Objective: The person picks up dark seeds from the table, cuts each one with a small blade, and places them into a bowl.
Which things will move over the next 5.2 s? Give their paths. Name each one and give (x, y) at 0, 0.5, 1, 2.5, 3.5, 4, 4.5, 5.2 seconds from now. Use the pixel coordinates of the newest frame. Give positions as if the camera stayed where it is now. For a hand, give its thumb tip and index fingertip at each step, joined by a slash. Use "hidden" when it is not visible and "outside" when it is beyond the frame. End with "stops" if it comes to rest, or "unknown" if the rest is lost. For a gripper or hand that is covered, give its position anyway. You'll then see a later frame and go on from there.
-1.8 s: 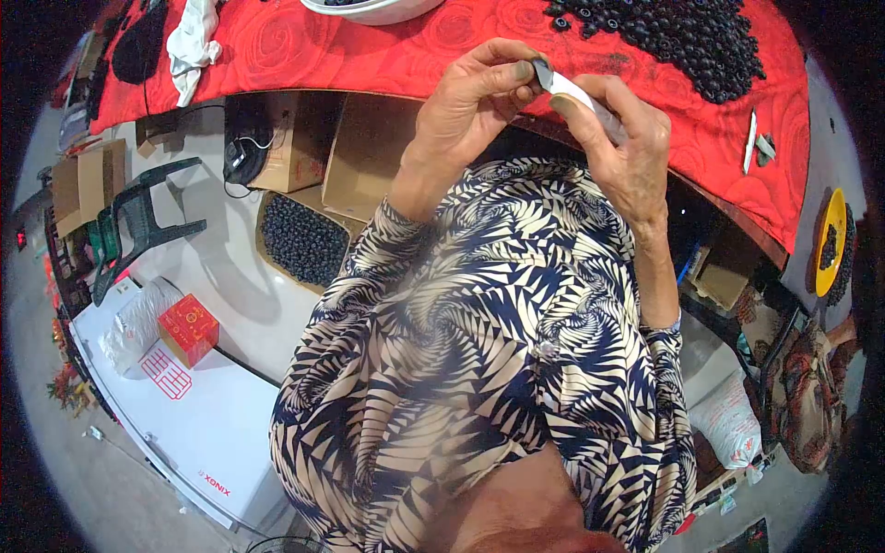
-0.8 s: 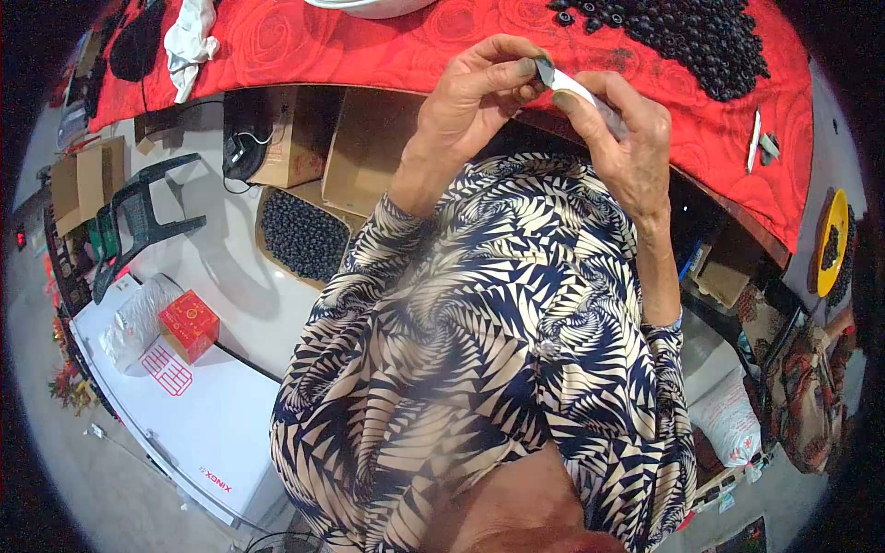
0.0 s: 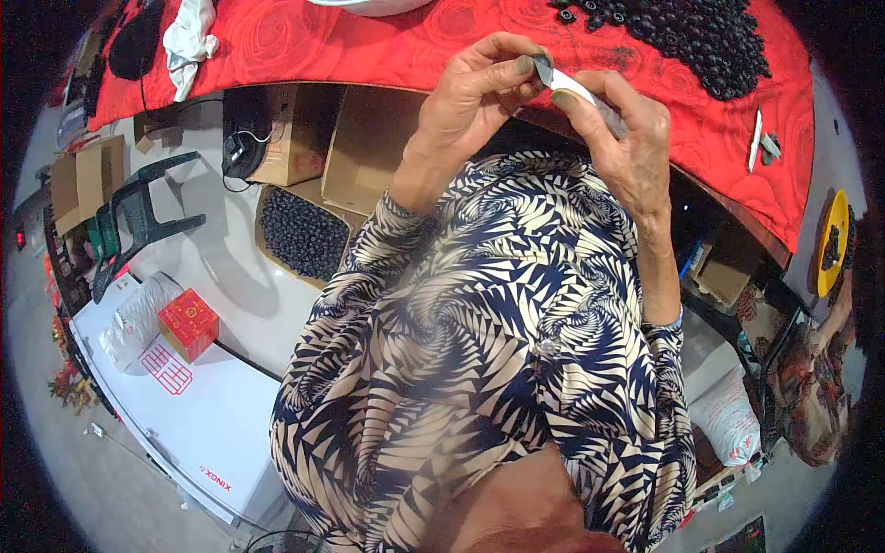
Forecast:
small blade with white wrapped handle: (573, 88) (572, 92) (625, 57) (595, 76) (590, 76) (590, 78) (584, 75) (583, 75)
left hand: (521, 62)/(531, 49) (520, 71)/(533, 57) (514, 61)/(539, 44) (509, 53)/(520, 35) (515, 63)/(531, 48) (509, 50)/(526, 53) (502, 60)/(528, 46) (505, 61)/(521, 47)
right hand: (562, 102)/(573, 90) (564, 103)/(572, 89) (622, 60)/(621, 63) (589, 85)/(589, 79) (586, 87)/(587, 80) (584, 89)/(586, 81) (580, 87)/(585, 80) (577, 87)/(582, 82)

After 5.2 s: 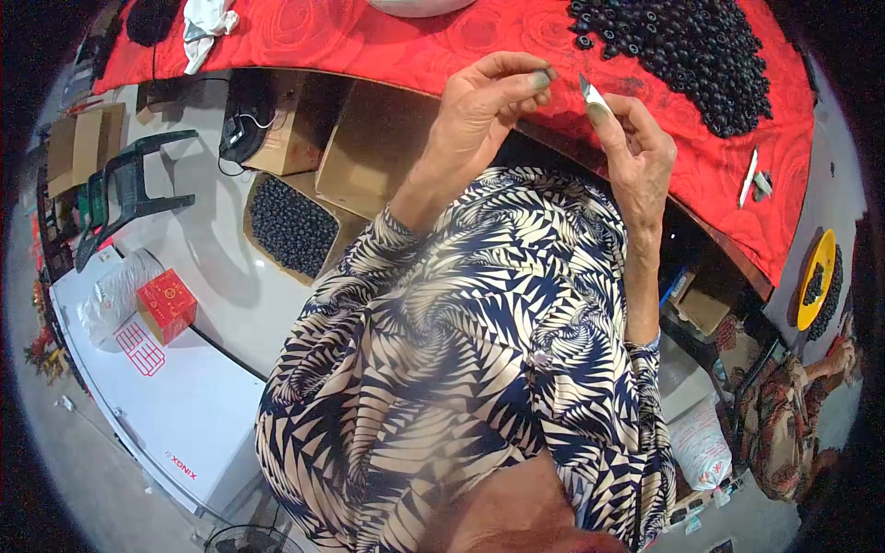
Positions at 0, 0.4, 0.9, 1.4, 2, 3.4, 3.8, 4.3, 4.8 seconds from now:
small blade with white wrapped handle: (596, 101) (608, 105) (626, 112) (658, 114) (646, 114) (622, 112) (618, 116) (604, 130) (598, 131)
dark round seed: (548, 76) (542, 59) hidden hidden hidden hidden hidden hidden hidden
dark round seed: hidden hidden hidden (592, 44) (598, 41) (567, 70) (568, 77) (570, 95) (569, 94)
left hand: (526, 79)/(542, 67) (527, 49)/(535, 47) outside (595, 53)/(597, 37) (595, 37)/(606, 34) (547, 61)/(571, 54) (548, 78)/(567, 60) (557, 96)/(568, 74) (550, 94)/(563, 73)
right hand: (590, 112)/(594, 107) (602, 113)/(606, 108) (621, 118)/(622, 113) (655, 123)/(653, 118) (642, 121)/(641, 119) (617, 118)/(619, 115) (613, 125)/(617, 120) (594, 141)/(609, 130) (586, 141)/(604, 129)

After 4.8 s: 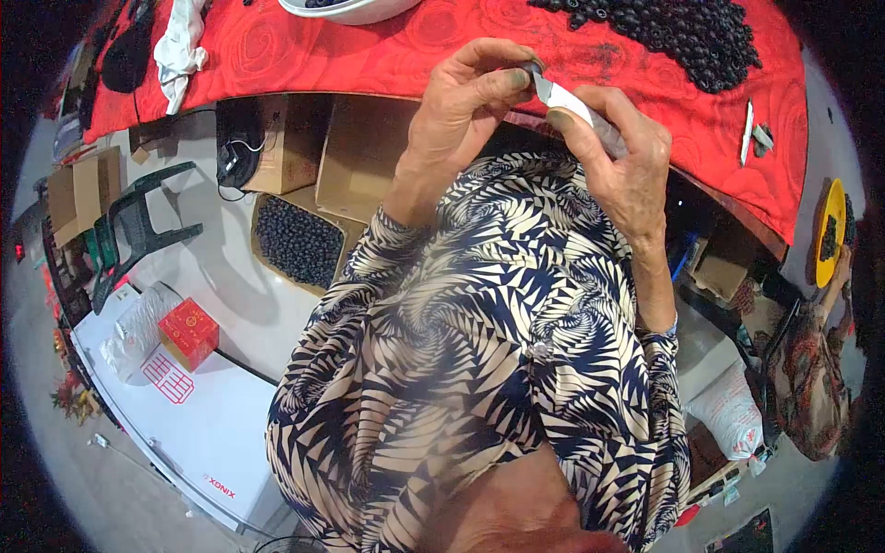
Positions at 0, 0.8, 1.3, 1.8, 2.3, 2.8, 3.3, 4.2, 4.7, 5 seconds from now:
small blade with white wrapped handle: (568, 105) (564, 103) (565, 102) (566, 101) (567, 105) (638, 59) (622, 72) (595, 90) (607, 104) (606, 109)
left hand: (510, 76)/(521, 51) (510, 79)/(518, 58) (512, 77)/(523, 58) (513, 74)/(525, 54) (514, 79)/(521, 66) (521, 68)/(540, 48) (516, 67)/(536, 51) (501, 62)/(521, 56) outside outside
right hand: (556, 119)/(575, 102) (555, 118)/(567, 99) (558, 115)/(569, 97) (557, 113)/(569, 99) (557, 120)/(568, 102) (634, 65)/(626, 67) (622, 79)/(617, 83) (595, 97)/(590, 101) (602, 110)/(602, 110) (604, 117)/(601, 116)

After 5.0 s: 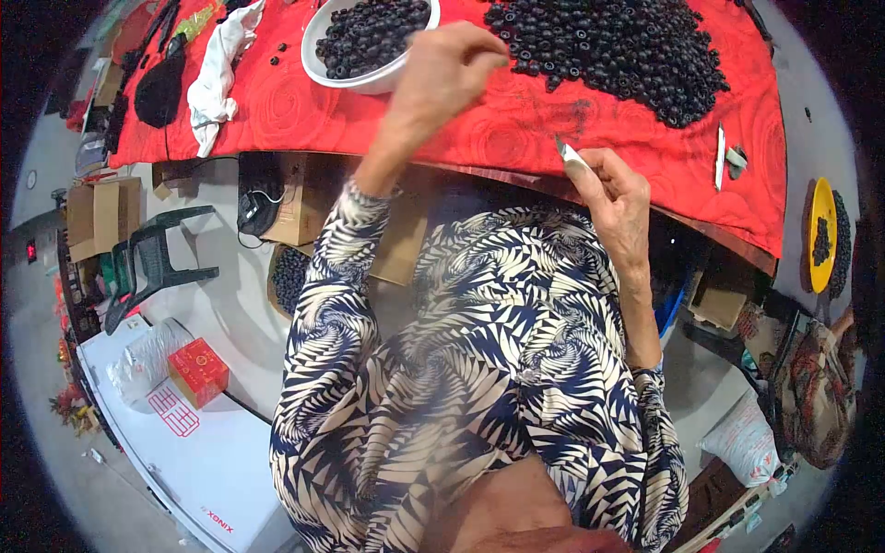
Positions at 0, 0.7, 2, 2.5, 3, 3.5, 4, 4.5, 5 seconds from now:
small blade with white wrapped handle: (575, 160) (575, 161) (567, 140) (554, 149) (549, 156) (541, 163) (553, 153) stops
dark round seed: hidden (525, 60) (522, 108) (529, 120) (528, 126) (516, 126) (506, 123) (507, 127) (513, 136)
left hand: (498, 57)/(501, 45) (520, 68)/(526, 51) (511, 114)/(519, 92) (512, 129)/(517, 103) (510, 135)/(518, 110) (501, 133)/(510, 115) (484, 124)/(506, 110) (485, 130)/(503, 115) (498, 137)/(507, 122)
right hand: (573, 168)/(573, 167) (572, 170)/(573, 171) (561, 151)/(567, 143) (543, 159)/(556, 149) (539, 167)/(553, 153) (531, 174)/(546, 159) (544, 166)/(559, 155) stops

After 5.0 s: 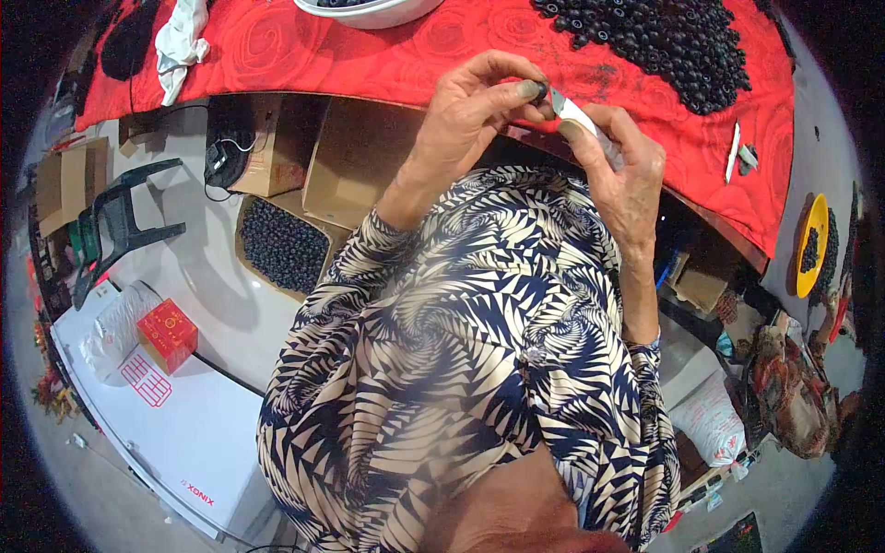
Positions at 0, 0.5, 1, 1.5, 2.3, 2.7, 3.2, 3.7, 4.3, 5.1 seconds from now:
small blade with white wrapped handle: (577, 118) (570, 120) (567, 119) (566, 120) (565, 121) (643, 82) (605, 94) (605, 106) (641, 111) (633, 112)
dark round seed: (539, 88) (538, 89) (541, 92) (540, 92) (535, 96) (540, 93) (529, 91) (519, 52) hidden hidden
left hand: (522, 87)/(534, 72) (524, 91)/(532, 69) (522, 95)/(536, 74) (520, 96)/(530, 75) (525, 96)/(525, 79) (521, 93)/(543, 71) (515, 85)/(536, 77) (503, 49)/(510, 40) (565, 25)/(559, 10) (568, 43)/(577, 26)

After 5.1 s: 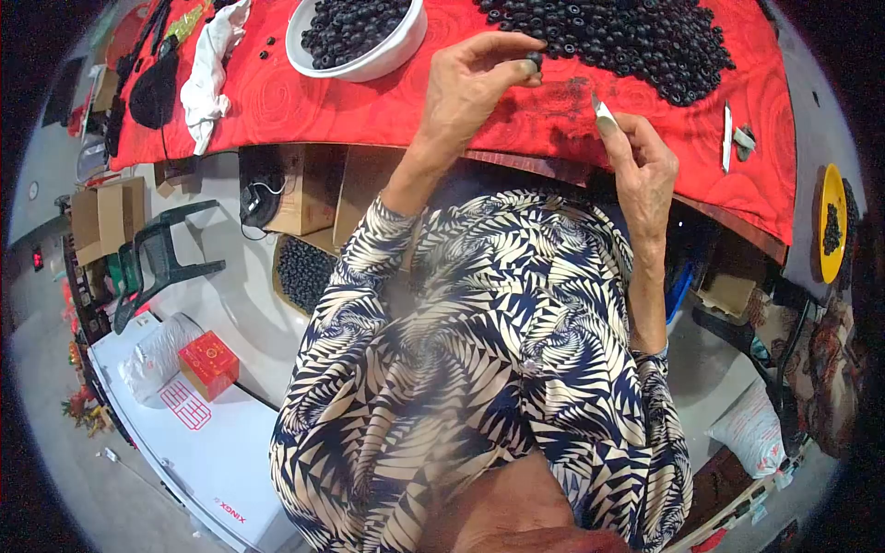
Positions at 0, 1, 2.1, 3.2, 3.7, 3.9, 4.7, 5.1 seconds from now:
small blade with white wrapped handle: (607, 119) (561, 122) (545, 137) (541, 142) (540, 141) (537, 141) (616, 83) (585, 102)
dark round seed: (534, 61) (508, 98) (514, 113) (513, 120) (510, 121) (508, 121) (510, 118) (514, 116)
left hand: (527, 65)/(535, 45) (497, 104)/(502, 82) (498, 121)/(507, 98) (497, 123)/(509, 104) (492, 120)/(502, 107) (491, 121)/(501, 109) (496, 112)/(508, 97) (490, 114)/(509, 102)
right hand: (603, 124)/(604, 124) (552, 134)/(562, 125) (535, 151)/(552, 138) (535, 155)/(551, 141) (534, 155)/(547, 142) (530, 155)/(545, 143) (614, 95)/(615, 99) (582, 112)/(587, 112)

